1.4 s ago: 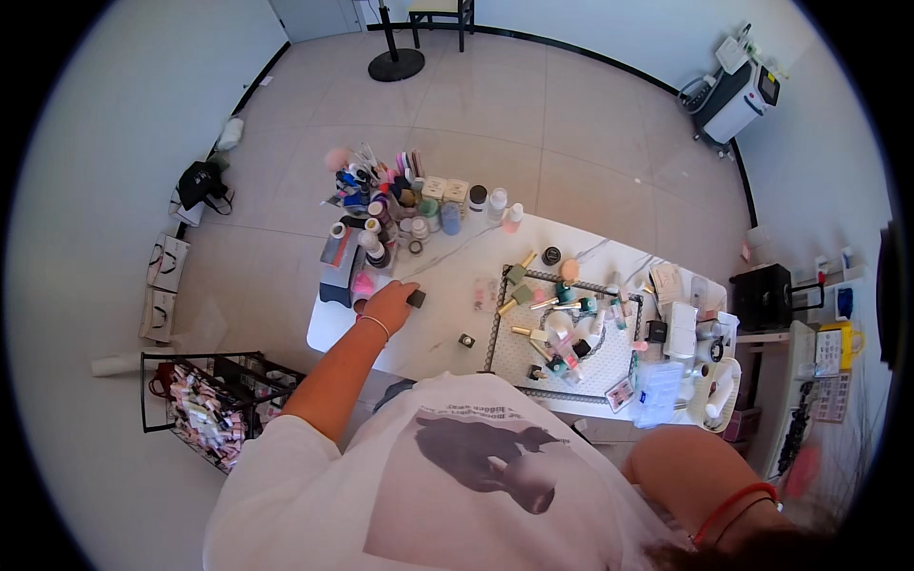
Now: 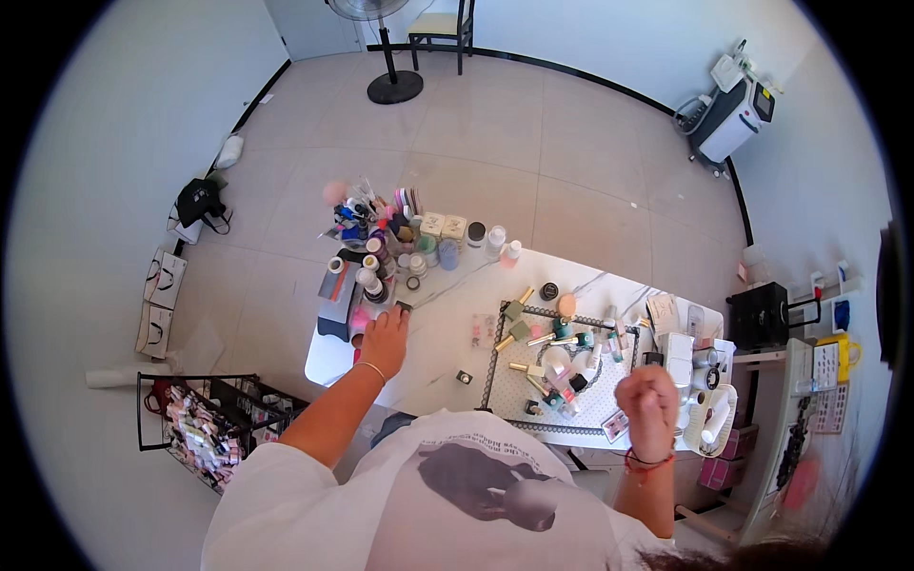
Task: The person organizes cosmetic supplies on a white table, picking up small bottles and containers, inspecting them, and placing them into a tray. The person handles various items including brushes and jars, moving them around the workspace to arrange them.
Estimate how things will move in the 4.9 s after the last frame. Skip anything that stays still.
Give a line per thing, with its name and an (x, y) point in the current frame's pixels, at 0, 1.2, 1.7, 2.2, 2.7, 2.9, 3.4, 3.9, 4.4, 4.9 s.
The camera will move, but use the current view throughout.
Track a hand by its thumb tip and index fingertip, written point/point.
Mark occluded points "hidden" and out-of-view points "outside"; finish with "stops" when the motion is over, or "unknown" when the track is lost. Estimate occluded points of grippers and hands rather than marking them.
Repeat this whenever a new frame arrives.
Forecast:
black jar with red top: (578, 381) (578, 381) (580, 381) (578, 382) (564, 373) (509, 389) (468, 387) (377, 321) (390, 310) (402, 301)
left hand: (398, 341)/(403, 315) (428, 362)/(437, 334) (462, 387)/(464, 381) (462, 396)/(470, 380) (476, 405)/(480, 378) (494, 418)/(496, 379) (473, 393)/(466, 379) (381, 331)/(375, 307) (395, 312)/(393, 298) (396, 313)/(394, 297)
right hand: (647, 392)/(629, 385) (586, 384)/(585, 388) (572, 401)/(578, 394) (567, 392)/(582, 382) (555, 385)/(563, 357) (513, 398)/(503, 360) (484, 395)/(470, 366) (548, 384)/(556, 361) (574, 410)/(578, 402) (577, 415)/(582, 409)

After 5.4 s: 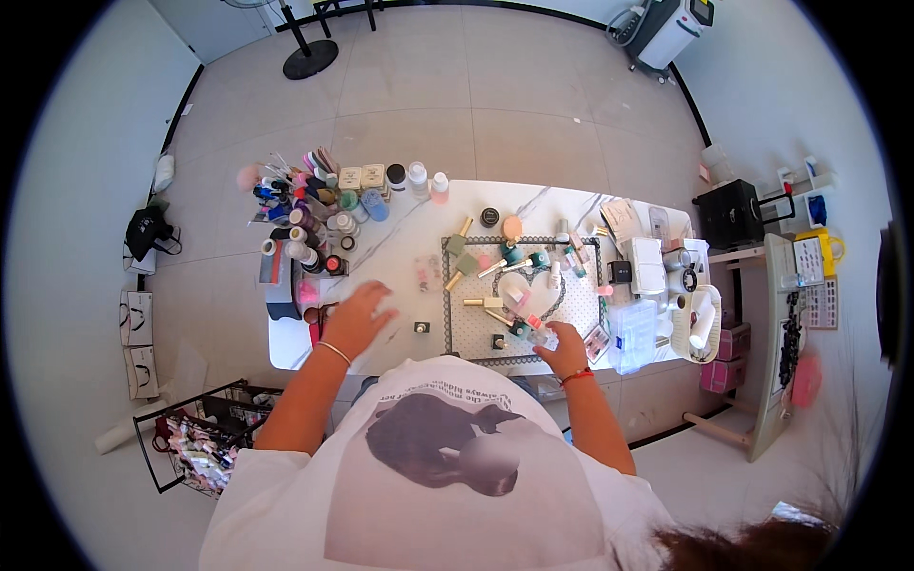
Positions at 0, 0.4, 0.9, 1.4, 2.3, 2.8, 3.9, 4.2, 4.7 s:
small clear plastic box: (544, 338) (539, 337) (440, 318) (358, 303) (360, 275) (355, 271) stops
small clear box with pink contents: hidden hidden hidden hidden hidden hidden (567, 271) (566, 263) (527, 249)
left hand: (392, 316)/(386, 292) (419, 347)/(425, 323) (448, 341)/(443, 303) (361, 319)/(359, 301) (368, 313)/(359, 272) (359, 312)/(354, 270) (421, 337)/(427, 321) (421, 335)/(426, 328) (425, 336)/(418, 298)
right hand: (538, 349)/(549, 326) (536, 346)/(544, 329) (443, 325)/(450, 297) (494, 305)/(493, 300) (532, 317)/(531, 317) (531, 319)/(530, 317) (564, 293)/(572, 275) (564, 270)/(570, 255) (532, 264)/(538, 245)

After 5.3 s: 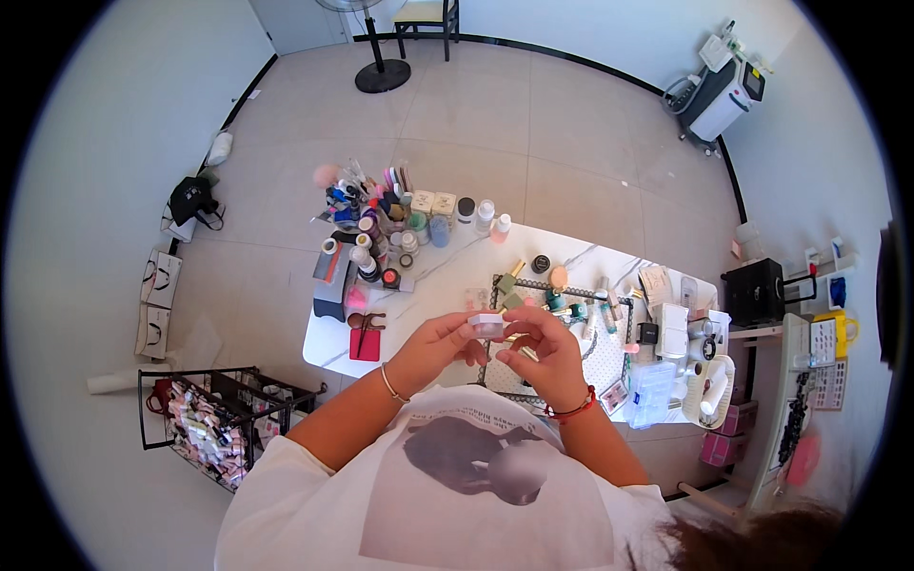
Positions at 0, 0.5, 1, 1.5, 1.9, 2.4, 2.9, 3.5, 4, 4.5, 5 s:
small clear plastic box: (407, 284) (407, 284) (404, 286) (434, 313) (408, 289) (409, 293) (407, 287) (407, 284) (406, 284) (407, 283) hidden
small clear box with pink contents: (487, 325) (501, 347) (516, 345) (519, 341) (518, 342) (534, 338) (531, 339) (529, 338) (528, 335) (492, 344) (417, 278)
left hand: (473, 327)/(493, 320) (460, 346)/(463, 336) (408, 304)/(404, 290) (425, 315)/(421, 320) (404, 308)/(402, 292) (401, 329)/(407, 295) (404, 323)/(404, 288) (415, 323)/(406, 287) (412, 317)/(405, 285) (490, 358)/(496, 335) (411, 290)/(410, 275)
right hand: (501, 356)/(510, 315) (496, 365)/(506, 340) (510, 361)/(520, 338) (514, 352)/(523, 333) (513, 353)/(520, 337) (529, 348)/(536, 333) (527, 347)/(533, 331) (524, 348)/(530, 333) (521, 349)/(528, 328) (502, 363)/(498, 342) (519, 367)/(521, 353)

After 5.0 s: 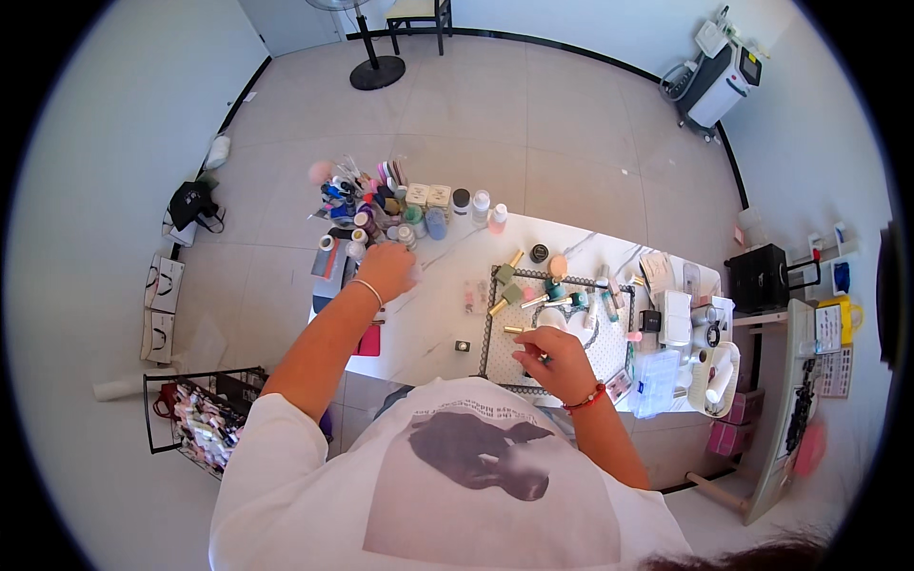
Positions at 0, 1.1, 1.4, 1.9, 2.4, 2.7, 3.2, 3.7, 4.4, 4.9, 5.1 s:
small jar with peach lid: hidden hidden hidden (609, 302) (609, 302) (609, 302) (609, 302) (614, 289) (464, 322) hidden hidden
left hand: (409, 284)/(408, 268) (395, 272)/(396, 269) (394, 274)/(395, 270) (455, 348)/(457, 321) (451, 355)/(447, 354) (438, 351)/(432, 351) (437, 357)/(437, 354) (442, 353)/(451, 332) (468, 330)/(460, 317) (407, 255)/(407, 248) (407, 254)/(407, 253)
right hand: (519, 357)/(520, 343) (529, 355)/(532, 344) (528, 355)/(532, 344) (545, 364)/(551, 350) (529, 385)/(534, 373) (584, 330)/(589, 330) (596, 326)/(605, 314) (612, 311)/(609, 304) (510, 343)/(512, 332) (546, 341)/(546, 338) (548, 342)/(548, 339)

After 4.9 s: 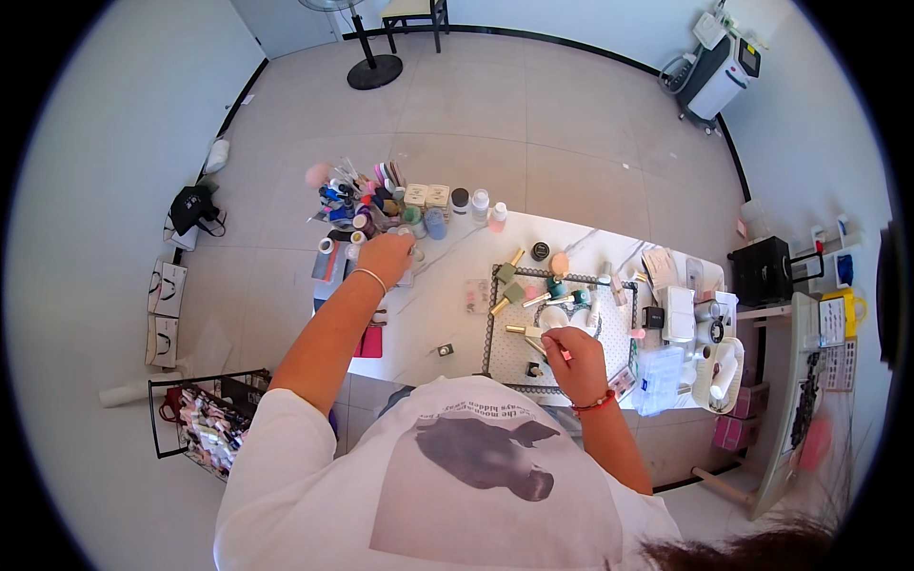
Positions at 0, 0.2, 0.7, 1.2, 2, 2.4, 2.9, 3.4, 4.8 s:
small jar with yellowish lid: (618, 293) (618, 293) (618, 293) (618, 293) (618, 293) (618, 288) (618, 285) (529, 323) hidden
left hand: (407, 256)/(407, 250) (407, 255)/(407, 254) (401, 260)/(404, 260) (396, 264)/(400, 264) (395, 264)/(398, 264) (402, 273)/(410, 264) (442, 348)/(451, 338) (480, 334)/(485, 315) (411, 268)/(409, 257)
right hand: (548, 341)/(548, 338) (549, 342)/(549, 339) (547, 341)/(547, 338) (547, 342)/(546, 339) (545, 343)/(546, 340) (603, 308)/(606, 303) (610, 306)/(613, 298) (546, 331)/(543, 313) (544, 363)/(544, 354)

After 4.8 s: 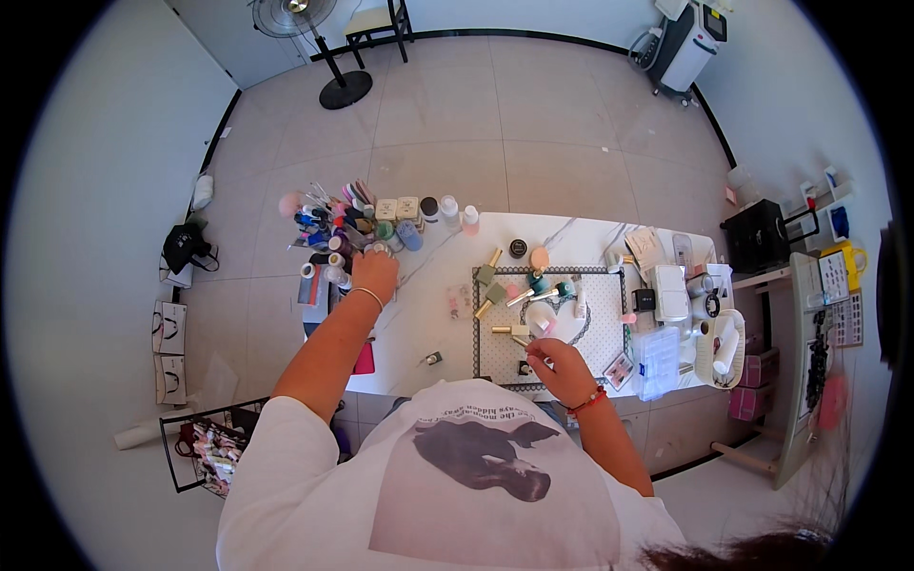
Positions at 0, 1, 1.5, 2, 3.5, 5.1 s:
dark square nail polish bottle: (433, 358) (433, 358) (433, 358) (439, 358) (450, 326) (467, 337)
small black square bottle: (524, 368) (524, 368) (524, 368) (524, 368) (524, 368) (597, 348)
left hand: (393, 282)/(390, 271) (393, 284)/(389, 273) (432, 356)/(431, 334) (427, 367)/(430, 358) (438, 324)/(432, 320) (459, 335)/(452, 332)
right hand: (532, 360)/(531, 351) (533, 362)/(534, 355) (533, 403)/(536, 414) (497, 489)/(498, 493) (571, 397)/(574, 391) (598, 358)/(598, 356)

